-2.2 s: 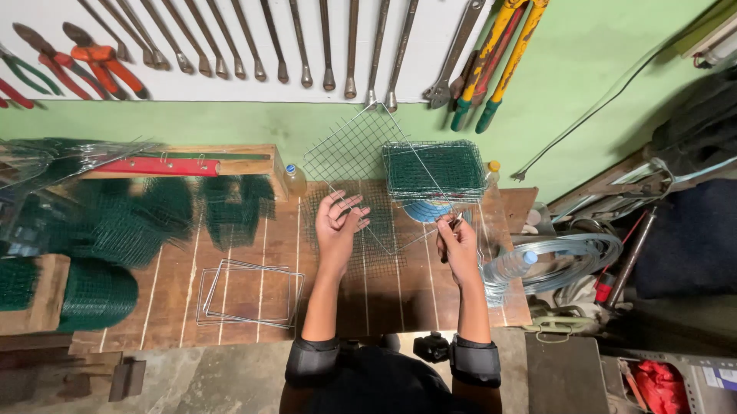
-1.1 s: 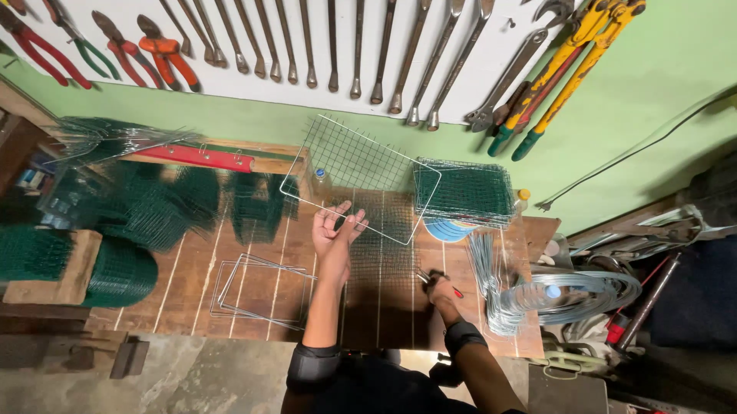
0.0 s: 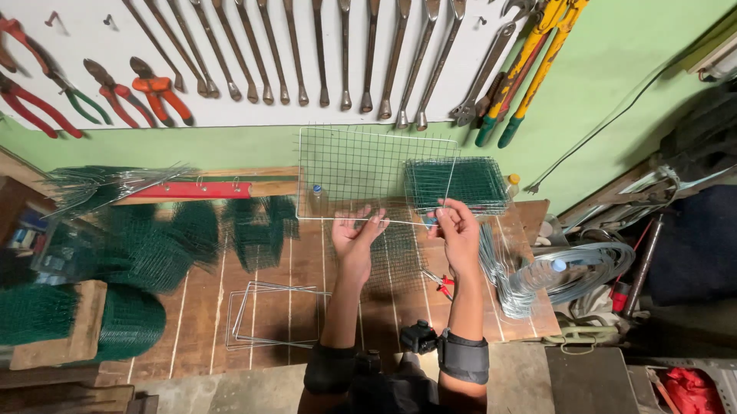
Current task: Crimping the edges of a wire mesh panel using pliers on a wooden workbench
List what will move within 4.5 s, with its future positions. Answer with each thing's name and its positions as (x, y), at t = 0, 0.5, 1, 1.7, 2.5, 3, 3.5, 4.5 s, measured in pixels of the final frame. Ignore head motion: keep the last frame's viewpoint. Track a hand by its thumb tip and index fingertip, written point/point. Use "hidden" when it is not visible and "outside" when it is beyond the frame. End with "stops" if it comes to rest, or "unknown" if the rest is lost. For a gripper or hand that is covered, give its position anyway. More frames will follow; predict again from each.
wire mesh panel with metal frame: (375, 176) (380, 197) (389, 206) (388, 219) (389, 229) (393, 234) (401, 242) (396, 225)
left hand: (376, 220)/(359, 207) (321, 225)/(309, 209) (323, 227)/(313, 216) (323, 234)/(313, 230) (324, 244)/(315, 247) (327, 249)/(315, 251) (338, 251)/(329, 254) (325, 238)/(318, 231)
right hand: (440, 211)/(438, 202) (446, 229)/(450, 215) (466, 217)/(465, 207) (464, 220)/(465, 217) (468, 221)/(468, 219) (477, 227)/(476, 228) (482, 223)/(486, 222) (468, 233)/(469, 227)

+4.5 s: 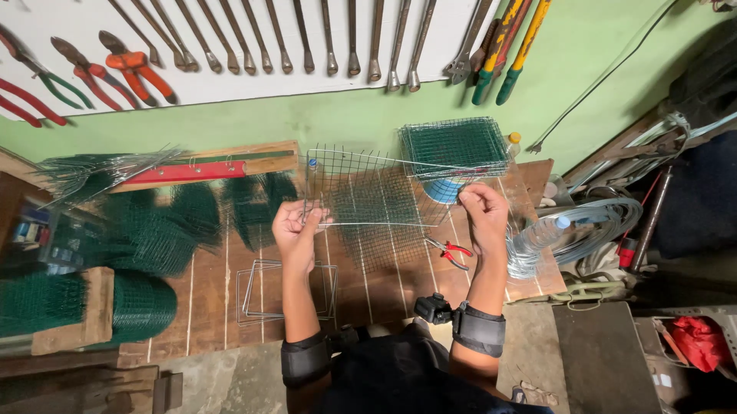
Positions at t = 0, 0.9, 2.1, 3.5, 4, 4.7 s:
wire mesh panel with metal frame: (388, 192) (417, 135) (424, 113) (423, 123) (412, 114) (377, 127)
left hand: (316, 210)/(308, 204) (396, 219)/(393, 202) (436, 203)/(424, 189) (441, 204)/(428, 185) (445, 200)/(433, 186) (429, 199)/(415, 187)
right hand: (463, 196)/(464, 190) (437, 195)/(451, 165) (455, 205)/(456, 198) (457, 211)/(461, 202) (456, 206)/(457, 202) (462, 192)/(463, 182)

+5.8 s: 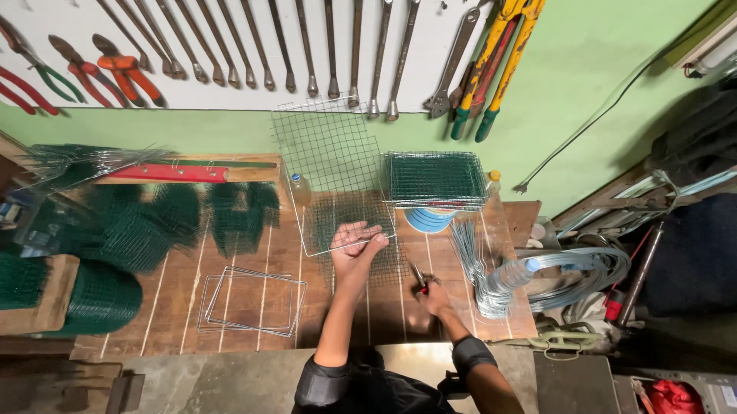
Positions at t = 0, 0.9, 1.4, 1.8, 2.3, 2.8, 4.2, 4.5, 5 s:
wire mesh panel with metal frame: (334, 175) (326, 167) (323, 166) (319, 166) (322, 173) (360, 188) (277, 133) (291, 130) (290, 139)
small red-handled pliers: (421, 283) (415, 253) (414, 250) (411, 248) (409, 250) (405, 253) (341, 205) (335, 213) (342, 220)
left hand: (380, 237)/(367, 224) (392, 239)/(375, 225) (394, 240)/(377, 227) (395, 240)/(379, 230) (393, 239)/(381, 243) (388, 239)/(386, 238) (303, 230)/(276, 190) (316, 226)/(284, 186) (322, 230)/(295, 197)
right hand: (419, 292)/(424, 274) (413, 255)/(410, 248) (413, 254)/(410, 250) (412, 253)/(408, 251) (408, 254)/(410, 266) (403, 255)/(405, 268) (343, 199)/(342, 208) (339, 206)/(336, 217) (341, 214)/(336, 227)

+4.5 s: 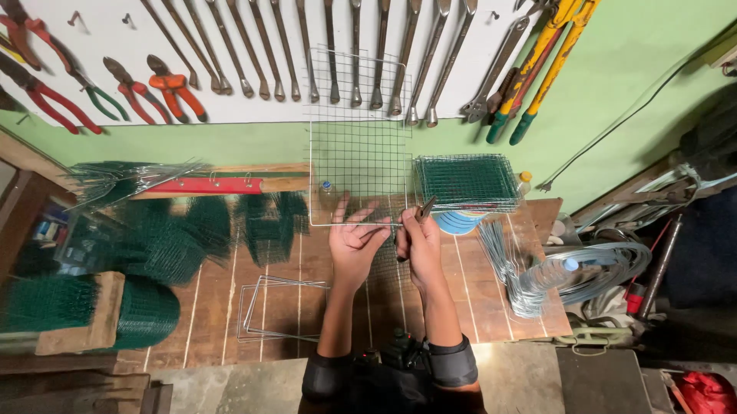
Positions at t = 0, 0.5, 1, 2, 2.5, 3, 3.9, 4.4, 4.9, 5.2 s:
wire mesh panel with metal frame: (359, 138) (356, 147) (351, 154) (356, 158) (366, 163) (359, 164) (356, 157) (356, 162) (344, 173) (343, 183)
small red-handled pliers: (417, 221) (421, 227) (409, 236) (405, 241) (415, 237) (411, 240) (406, 244) (410, 243) (406, 243) (404, 243)
left hand: (384, 232)/(348, 194) (386, 237)/(358, 203) (380, 237)/(352, 208) (378, 237)/(368, 219) (383, 240)/(379, 223) (382, 242)/(381, 235) (373, 236)/(369, 230) (373, 237)/(368, 232) (377, 242)/(369, 241) (376, 243)/(365, 234)
right hand: (407, 213)/(404, 223) (408, 220)/(403, 233) (397, 223)/(399, 237) (393, 228)/(403, 241) (403, 225)/(401, 234) (400, 225)/(408, 241) (393, 231)/(406, 246) (393, 236)/(395, 242) (387, 241)/(391, 242) (386, 240)/(387, 242)

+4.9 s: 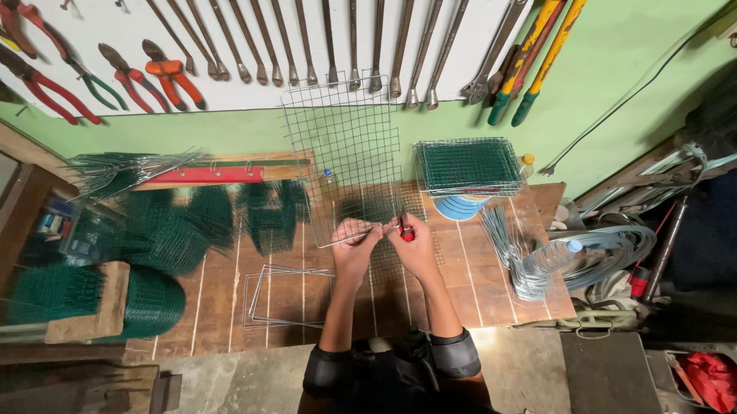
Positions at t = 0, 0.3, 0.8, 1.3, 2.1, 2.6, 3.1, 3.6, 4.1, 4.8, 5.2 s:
wire mesh panel with metal frame: (343, 159) (343, 168) (341, 162) (374, 146) (367, 140) (366, 140) (365, 146) (359, 150) (375, 152) (368, 146) (369, 144)
small red-handled pliers: (407, 229) (405, 229) (402, 232) (418, 219) (411, 225) (406, 229) (413, 228) (411, 229) (434, 219) (427, 226) (429, 222)
left hand: (378, 228)/(370, 227) (377, 229)/(366, 220) (374, 231)/(364, 222) (376, 227)/(353, 199) (368, 225)/(352, 208) (366, 220)/(350, 208) (370, 223)/(360, 213) (366, 224)/(354, 213) (372, 224)/(332, 198) (375, 226)/(369, 208) (381, 232)/(370, 203)
right hand: (387, 227)/(391, 228) (386, 226)/(388, 228) (383, 229)/(383, 229) (402, 217)/(401, 221) (391, 220)/(393, 224) (387, 224)/(393, 230) (393, 223)/(397, 228) (392, 224)/(395, 229) (414, 215)/(417, 217) (406, 217)/(410, 225) (408, 216)/(412, 224)

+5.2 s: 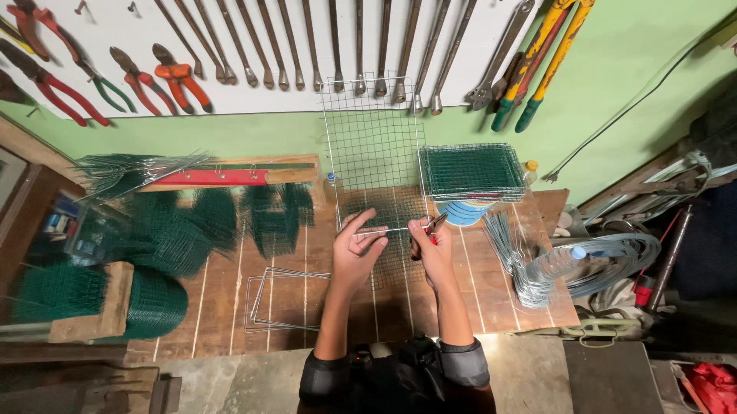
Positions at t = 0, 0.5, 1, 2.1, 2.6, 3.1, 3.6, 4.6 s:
wire mesh panel with metal frame: (374, 153) (370, 151) (369, 155) (379, 163) (375, 158) (384, 158) (380, 160) (427, 154)
small red-handled pliers: (433, 231) (429, 239) (426, 241) (436, 237) (435, 242) (438, 242) (437, 244) (480, 232)
left hand: (385, 241)/(374, 211) (378, 235)/(369, 217) (376, 235)/(367, 216) (386, 247)/(374, 215) (378, 237)/(369, 218) (384, 244)/(375, 217) (381, 237)/(373, 218) (419, 245)/(417, 217)
right hand: (413, 224)/(416, 232) (407, 229)/(410, 234) (404, 231)/(406, 237) (419, 226)/(421, 233) (415, 230)/(420, 236) (420, 231)/(426, 237) (417, 232)/(422, 239) (462, 221)/(469, 225)

